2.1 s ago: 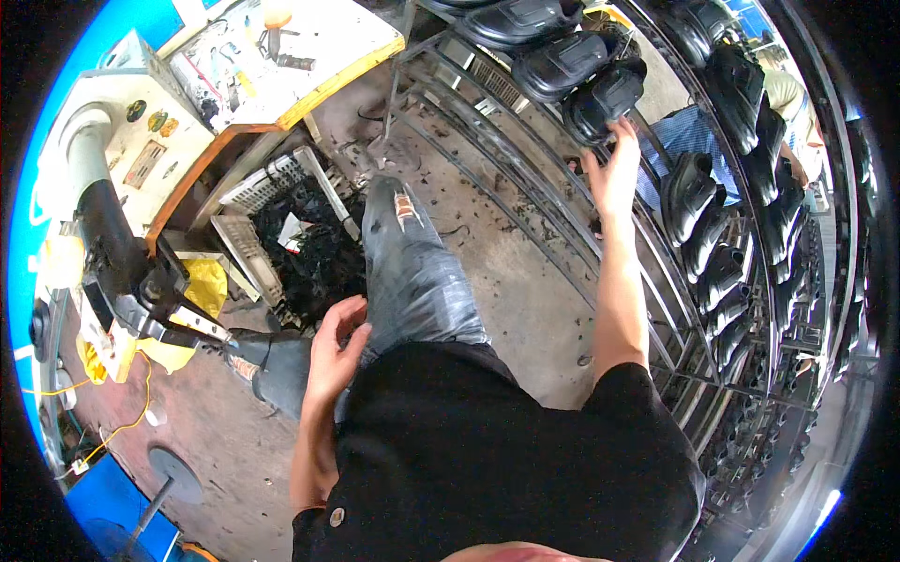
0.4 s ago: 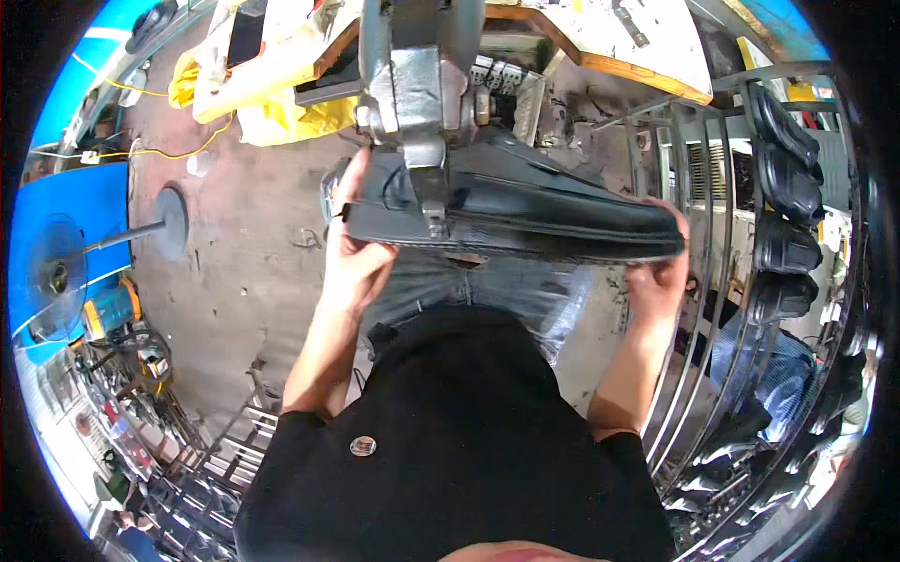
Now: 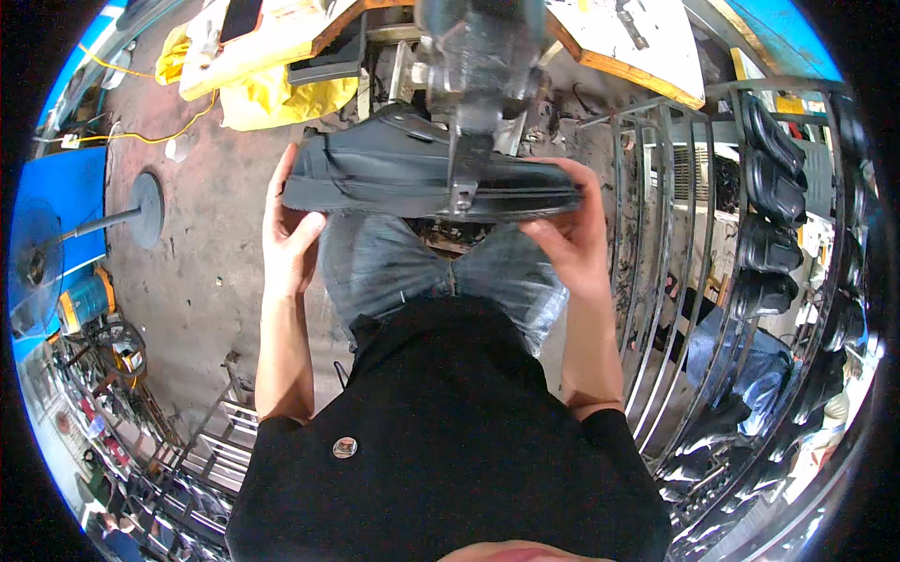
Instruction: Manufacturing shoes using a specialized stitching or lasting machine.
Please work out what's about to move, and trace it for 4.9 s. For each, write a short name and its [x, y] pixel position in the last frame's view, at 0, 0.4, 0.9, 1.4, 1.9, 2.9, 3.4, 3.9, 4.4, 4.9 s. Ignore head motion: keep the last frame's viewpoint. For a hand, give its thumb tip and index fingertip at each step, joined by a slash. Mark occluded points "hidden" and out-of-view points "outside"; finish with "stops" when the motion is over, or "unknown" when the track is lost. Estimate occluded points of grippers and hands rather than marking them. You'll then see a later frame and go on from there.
black leather shoe: [422, 176] [458, 190] [465, 191] [508, 193] [551, 183] [548, 182] [441, 187] [548, 190] [497, 183] [373, 175]
left hand: [321, 218]/[295, 148] [450, 232]/[435, 139] [441, 233]/[443, 174] [459, 243]/[464, 174] [445, 234]/[438, 166] [402, 211]/[394, 149] [338, 227]/[331, 173] [413, 219]/[397, 148] [347, 210]/[337, 138] [300, 235]/[220, 170]
right hand: [521, 223]/[549, 158] [471, 224]/[496, 160] [461, 243]/[494, 151] [531, 240]/[553, 166] [625, 233]/[654, 147] [650, 248]/[707, 152] [565, 240]/[588, 148] [628, 273]/[689, 193] [574, 269]/[651, 163] [482, 250]/[527, 151]

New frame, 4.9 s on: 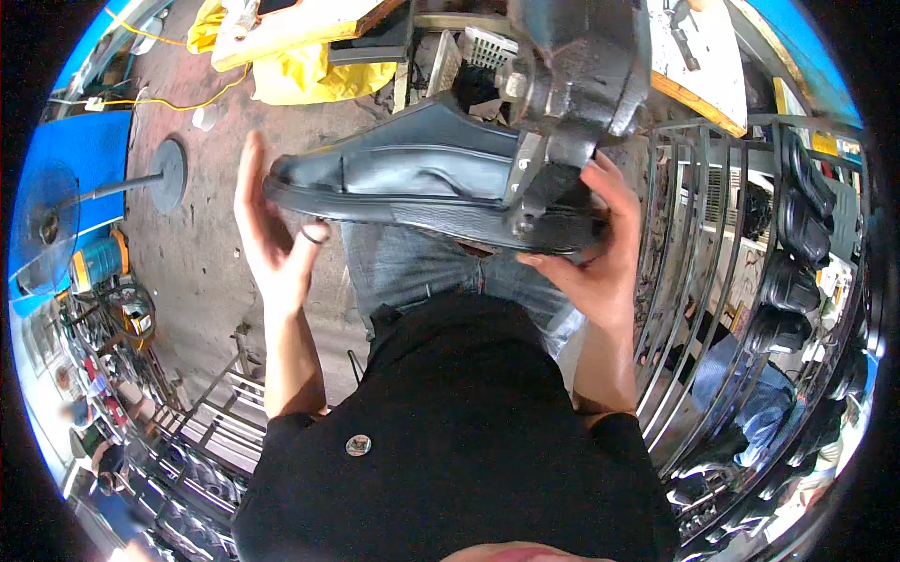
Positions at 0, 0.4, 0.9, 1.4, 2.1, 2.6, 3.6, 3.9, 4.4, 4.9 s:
black leather shoe: [429, 180] [489, 196] [501, 206] [561, 205] [752, 418] [756, 377] stops
black leather shoe: hidden hidden hidden hidden [732, 470] [714, 454] [664, 385] [664, 312] [586, 225] [578, 209]
left hand: [333, 226]/[250, 149] [467, 247]/[498, 132] [495, 269]/[474, 153] [501, 270]/[492, 197] [482, 194]/[513, 171] [409, 431]/[457, 397] unknown
right hand: [520, 260]/[580, 166] [502, 255]/[543, 156] [508, 255]/[533, 190] [652, 281]/[679, 212] [720, 423]/[741, 438] [685, 446]/[700, 463] [653, 404]/[685, 408] [680, 379]/[700, 356] [663, 277]/[667, 244] [679, 292]/[716, 226]

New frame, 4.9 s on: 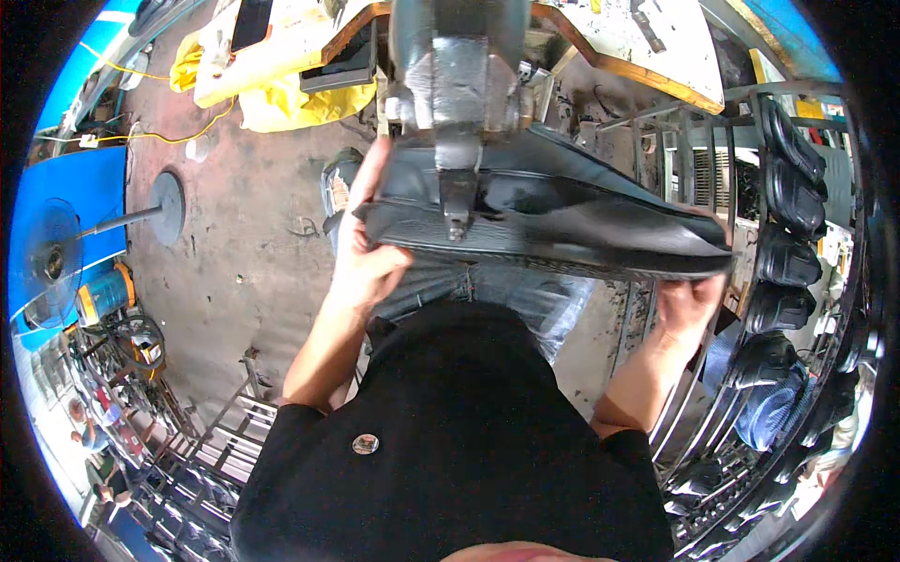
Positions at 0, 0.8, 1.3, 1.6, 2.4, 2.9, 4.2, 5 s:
black leather shoe: [534, 208] [424, 191] [427, 194] [440, 216] [493, 212] [532, 210] [433, 213] [479, 213]
right hand: [661, 280]/[695, 207] [500, 246]/[533, 179] [476, 245]/[496, 181] [478, 243]/[490, 178] [502, 259]/[541, 181] [568, 260]/[598, 183] [483, 265]/[499, 160] [487, 273]/[524, 189]

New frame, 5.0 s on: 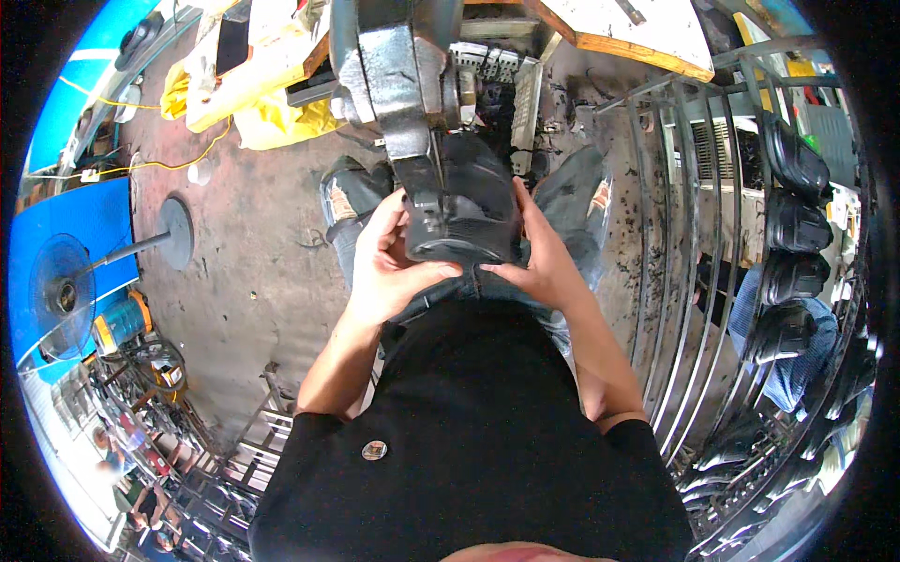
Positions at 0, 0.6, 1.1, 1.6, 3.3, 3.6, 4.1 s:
black leather shoe: [464, 204] [513, 195] [592, 252] [764, 396] [761, 375] stops
black leather shoe: hidden hidden hidden [736, 450] [552, 203] [508, 193] [411, 180]
left hand: [454, 271]/[423, 186] [461, 268]/[431, 177] [457, 200]/[458, 184] [471, 217]/[468, 204] [466, 265]/[413, 185] [406, 249]/[348, 188] [327, 227]/[291, 192]
right hand: [487, 265]/[515, 177] [577, 262]/[585, 170] [630, 349]/[675, 284] [746, 402]/[762, 419] [661, 260]/[672, 207] [630, 234]/[650, 169] [517, 229]/[542, 154]

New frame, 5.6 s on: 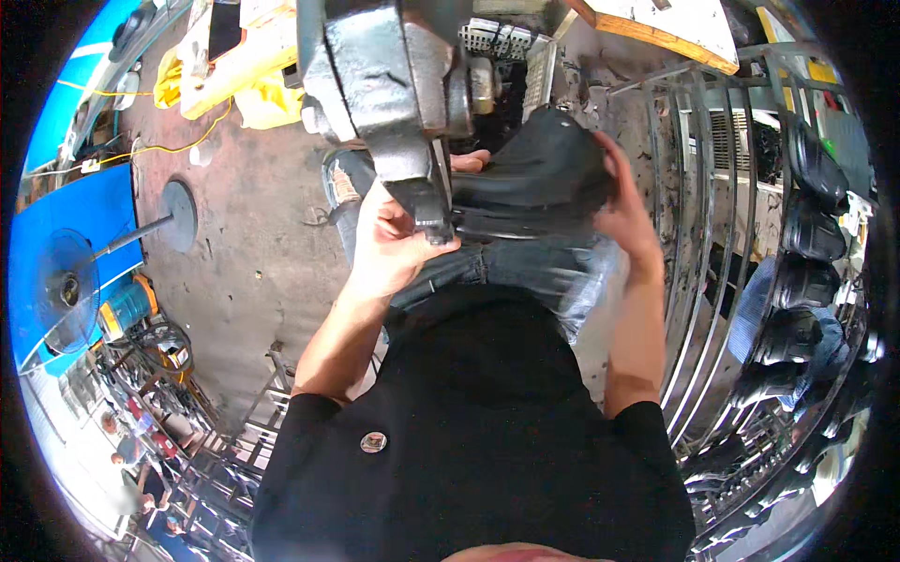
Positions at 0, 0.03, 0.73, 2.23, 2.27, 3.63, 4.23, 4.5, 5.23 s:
black leather shoe: [534, 183] [539, 182] [533, 184] [468, 196] [467, 195] [584, 236] [740, 461] [746, 419] [746, 419]
black leather shoe: hidden hidden hidden hidden hidden hidden hidden [718, 467] [650, 325]
left hand: [464, 247]/[452, 163] [466, 246]/[453, 161] [385, 221]/[393, 169] [459, 261]/[408, 162] [450, 261]/[400, 165] [472, 231]/[491, 187] [477, 219]/[484, 189] [473, 231]/[482, 201] [524, 271]/[534, 200]
right hand: [577, 221]/[598, 135] [589, 221]/[607, 136] [665, 248]/[705, 110] [509, 243]/[524, 170] [513, 243]/[525, 171] [634, 338]/[665, 263] [709, 456]/[721, 471] [707, 428]/[739, 441] [672, 403]/[697, 384]

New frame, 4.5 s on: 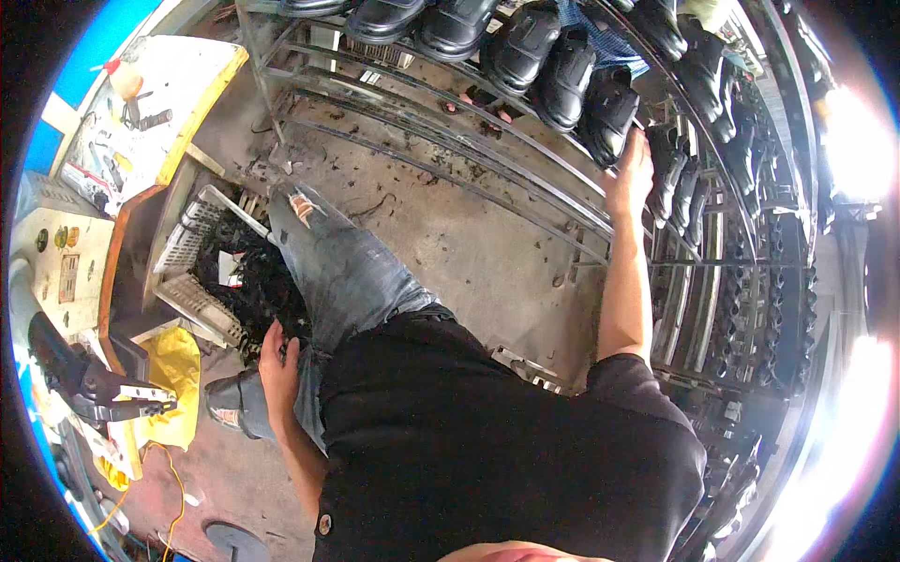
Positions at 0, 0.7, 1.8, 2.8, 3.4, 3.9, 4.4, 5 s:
black leather shoe: [665, 171] [397, 233] [182, 379] [201, 365] [215, 303] [194, 365] [180, 399] [207, 363]
left hand: [295, 341]/[278, 321] [307, 330]/[268, 292] [210, 451]/[173, 433] [226, 385]/[187, 369] [220, 397]/[189, 372] [212, 439]/[197, 410] [224, 427]/[154, 429] [243, 389]/[175, 379]
right hand: [615, 172]/[642, 137] [481, 236]/[485, 194] [234, 294]/[206, 238] [262, 361]/[193, 301] [292, 233]/[234, 175] [245, 296]/[182, 218] [229, 367]/[158, 340] [262, 357]/[212, 287]

